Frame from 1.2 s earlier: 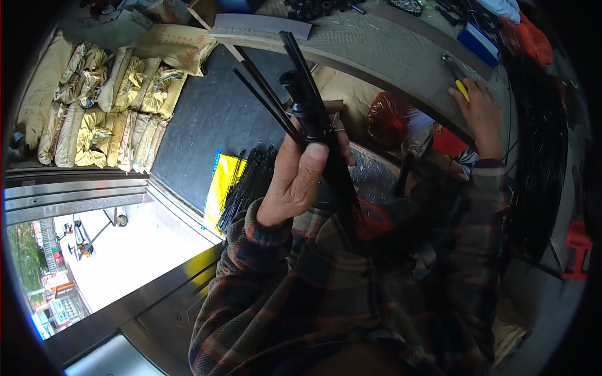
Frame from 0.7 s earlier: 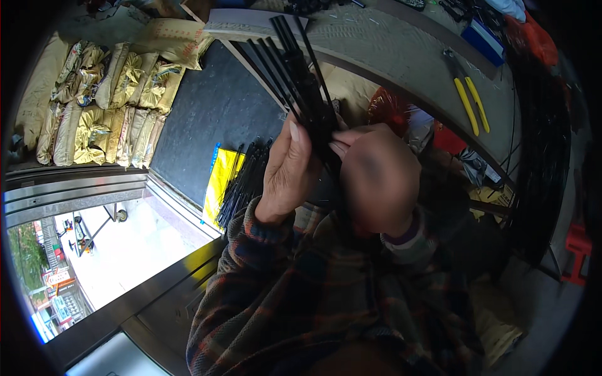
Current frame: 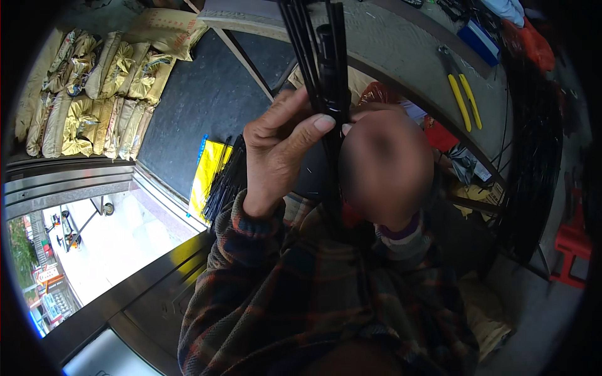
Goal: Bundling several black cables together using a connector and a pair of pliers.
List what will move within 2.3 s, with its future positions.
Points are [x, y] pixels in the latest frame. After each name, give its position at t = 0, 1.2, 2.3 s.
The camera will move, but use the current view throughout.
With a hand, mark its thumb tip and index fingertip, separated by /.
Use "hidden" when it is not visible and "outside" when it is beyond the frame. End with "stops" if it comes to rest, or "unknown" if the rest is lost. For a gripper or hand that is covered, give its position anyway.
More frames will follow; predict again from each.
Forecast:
bundle of black cables with connector: [333, 106] [354, 105] [350, 125]
left hand: [324, 122]/[316, 88] [338, 110]/[341, 91] [335, 134]/[321, 100]
right hand: [351, 126]/[358, 114] [372, 118]/[381, 112] [361, 138]/[373, 129]

